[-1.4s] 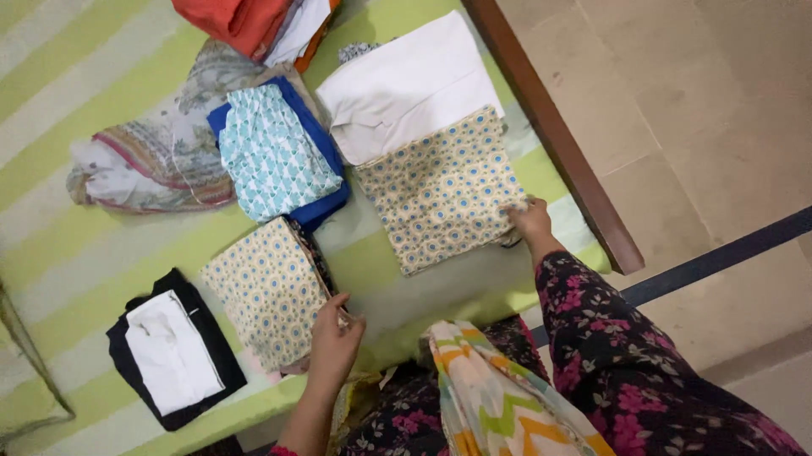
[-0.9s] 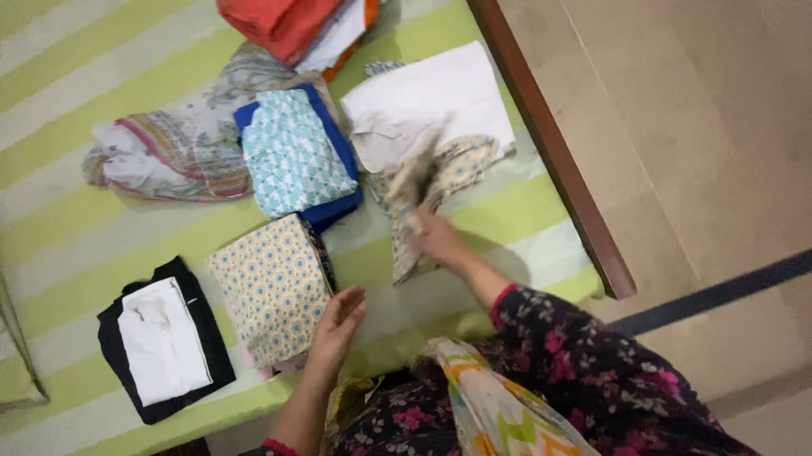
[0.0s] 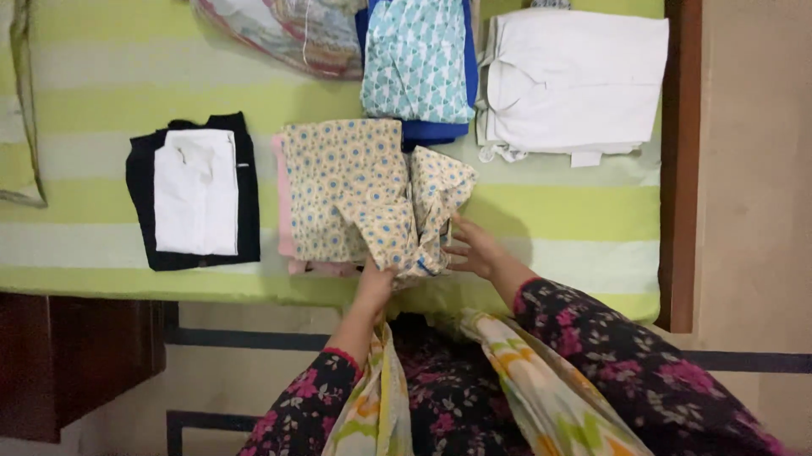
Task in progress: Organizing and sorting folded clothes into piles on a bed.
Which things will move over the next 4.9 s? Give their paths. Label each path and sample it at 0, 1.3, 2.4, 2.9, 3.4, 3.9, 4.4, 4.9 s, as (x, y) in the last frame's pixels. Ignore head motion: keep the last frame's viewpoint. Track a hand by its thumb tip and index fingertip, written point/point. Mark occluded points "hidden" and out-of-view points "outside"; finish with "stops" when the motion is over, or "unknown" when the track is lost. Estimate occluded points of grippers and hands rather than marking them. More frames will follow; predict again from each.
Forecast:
cream floral tunic with blue piping: (416, 213) (535, 222) (598, 300) (513, 376) (483, 372) (493, 326) (505, 280) (500, 265)
left hand: (393, 266)/(376, 248) (476, 230)/(481, 168) (502, 259)/(526, 244) (430, 381)/(443, 359) (411, 408)/(420, 387) (426, 345)/(421, 333) (488, 251)/(481, 231) (461, 351)/(455, 312)
right hand: (454, 217)/(459, 222) (512, 210)/(494, 194) (769, 327)/(767, 310) (620, 424)/(613, 410) (567, 424)/(570, 412) (579, 368)/(576, 362) (568, 285)/(582, 265) (539, 336)/(536, 321)

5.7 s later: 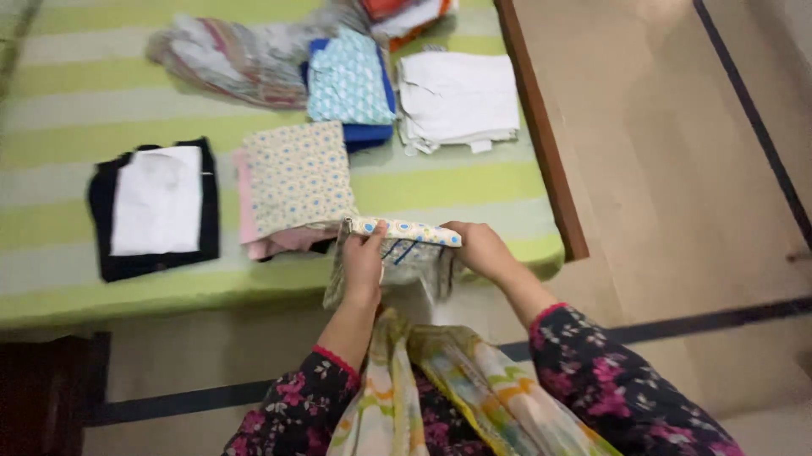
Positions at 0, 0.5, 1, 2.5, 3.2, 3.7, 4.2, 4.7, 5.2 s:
cream floral tunic with blue piping: (400, 251) (343, 257) (293, 205) (313, 178) stops
white collared shirt: (457, 96) (457, 96) (457, 96) (457, 96) (457, 96) (504, 98) (493, 101) (486, 86) (457, 129)
left hand: (381, 222)/(384, 225) (272, 241)/(267, 272) (231, 179)/(207, 156) (346, 196)/(342, 168) (431, 164)/(425, 144) (447, 172)/(444, 152) (456, 171)/(456, 152) (479, 145)/(473, 77) (445, 124)/(448, 102)
right hand: (453, 248)/(440, 229) (399, 236)/(390, 224) (352, 164)/(368, 154) (424, 201)/(426, 201) (513, 159)/(515, 157) (535, 133)/(547, 144) (524, 127)/(531, 121) (480, 97)/(486, 81) (466, 109)/(460, 108)

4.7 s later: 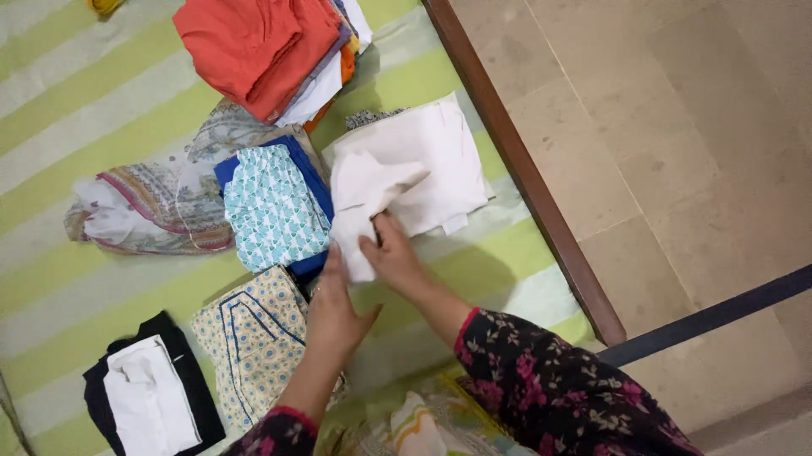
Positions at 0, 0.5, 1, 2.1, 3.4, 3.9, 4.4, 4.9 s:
white collared shirt: (368, 203) (359, 266) (281, 347) (112, 426) stops
white folded trousers: (438, 165) (438, 165) (438, 165) (438, 165) (438, 165) (366, 184) (382, 183) (371, 185)
left hand: (379, 306)/(331, 246) (329, 304)/(324, 269) (213, 405)/(230, 377) outside (258, 327)/(257, 311) (276, 325)/(277, 309) (277, 326)/(278, 314) (281, 332)/(284, 321)
right hand: (361, 238)/(362, 208) (349, 265)/(348, 250) (260, 334)/(257, 321) outside (417, 218)/(427, 211) (407, 203)/(407, 185) (413, 198)/(437, 185) (387, 195)/(404, 181)

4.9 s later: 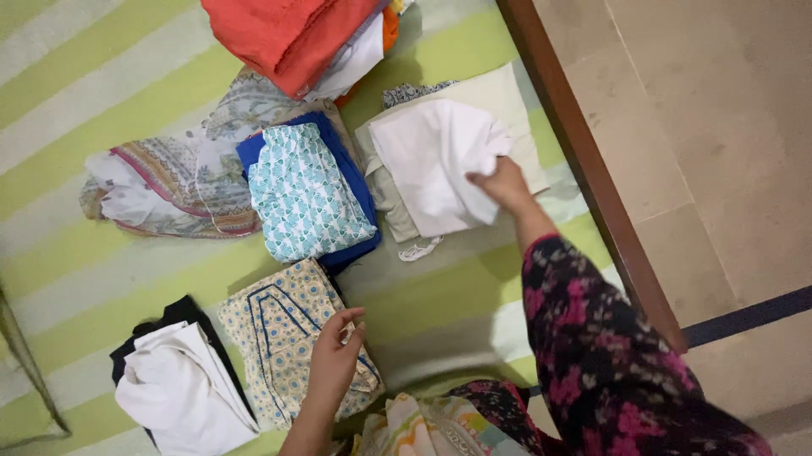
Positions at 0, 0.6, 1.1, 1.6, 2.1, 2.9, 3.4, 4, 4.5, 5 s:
white collared shirt: (178, 393) (178, 393) (178, 393) (203, 384) (217, 369) (177, 397) (162, 372) (144, 342) hidden hidden
white folded trousers: (438, 162) (318, 304) (253, 378) (228, 365) (227, 354) (227, 345) (174, 371) (181, 377) stops
left hand: (361, 325)/(362, 312) (270, 357)/(322, 331) (219, 424)/(233, 410) (193, 393)/(191, 384) (179, 351)/(171, 350) (161, 372)/(142, 370) (166, 417)/(194, 396) (194, 407)/(172, 396) (272, 356)/(254, 326) (363, 313)/(352, 280)
right hand: (469, 176)/(485, 160) (308, 310)/(304, 270) (203, 394)/(208, 370) (209, 375)/(209, 348) (223, 368)/(226, 336) (219, 358)/(222, 322) (133, 411)/(142, 373) (267, 324)/(276, 302) (433, 251)/(431, 240) (527, 177)/(532, 167)

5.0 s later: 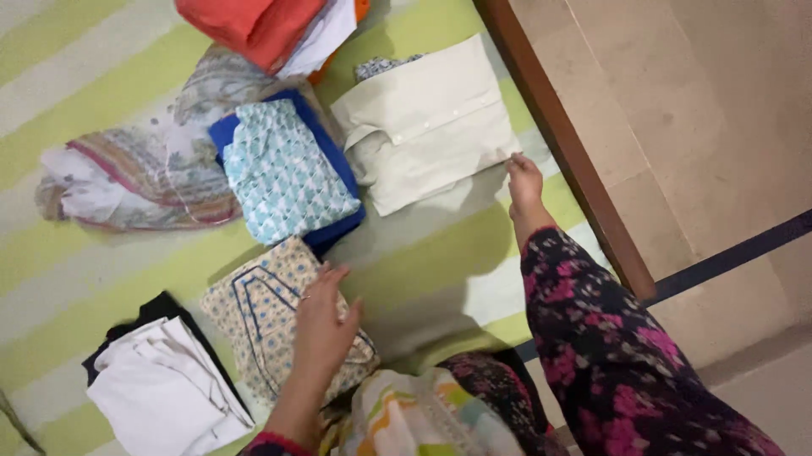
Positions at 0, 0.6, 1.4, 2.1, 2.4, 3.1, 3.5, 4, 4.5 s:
cream buttoned shirt: (425, 124) (441, 118) (326, 213) (262, 346) (178, 427) (130, 425) stops
left hand: (359, 301)/(346, 268) (370, 274)/(359, 245) (324, 248)/(324, 243) outside outside outside/(195, 455) (213, 420)/(204, 388) (325, 347)/(321, 307) (341, 304)/(337, 263)
right hand: (508, 163)/(513, 153) (504, 100)/(520, 98) (338, 286)/(315, 241) (280, 295)/(271, 307) (196, 361)/(185, 380) (227, 337)/(245, 338) (304, 294)/(301, 289) (469, 211)/(452, 206) (500, 181)/(485, 187)

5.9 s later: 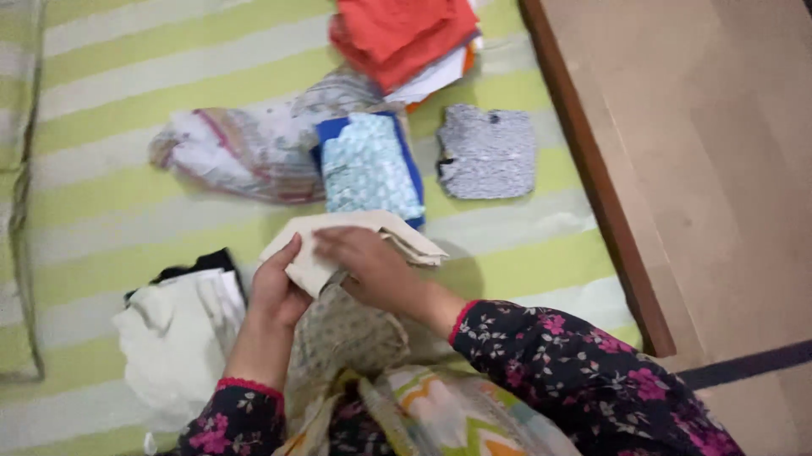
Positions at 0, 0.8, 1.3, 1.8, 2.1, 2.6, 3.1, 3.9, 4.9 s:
cream folded trousers: (349, 243) (174, 396) (184, 334) (187, 312) stops
black-and-white patterned garment: (486, 152) (486, 152) (486, 152) (486, 152) (486, 152) (486, 152) (505, 144) (292, 191) (329, 245)
left hand: (295, 237)/(311, 230) (155, 389)/(162, 382) (164, 318)/(143, 310) (277, 291)/(248, 252) (349, 257)/(338, 227) (369, 231)/(348, 201) (387, 232)/(371, 203) (256, 177)/(304, 168) (368, 261)/(361, 233)
right hand: (343, 278)/(314, 251) (198, 394)/(166, 380) (245, 286)/(254, 270) (380, 257)/(383, 247) (460, 227)/(458, 219) (500, 202)/(497, 200) (509, 160)/(506, 158) (347, 232)/(314, 208) (390, 217)/(362, 219)

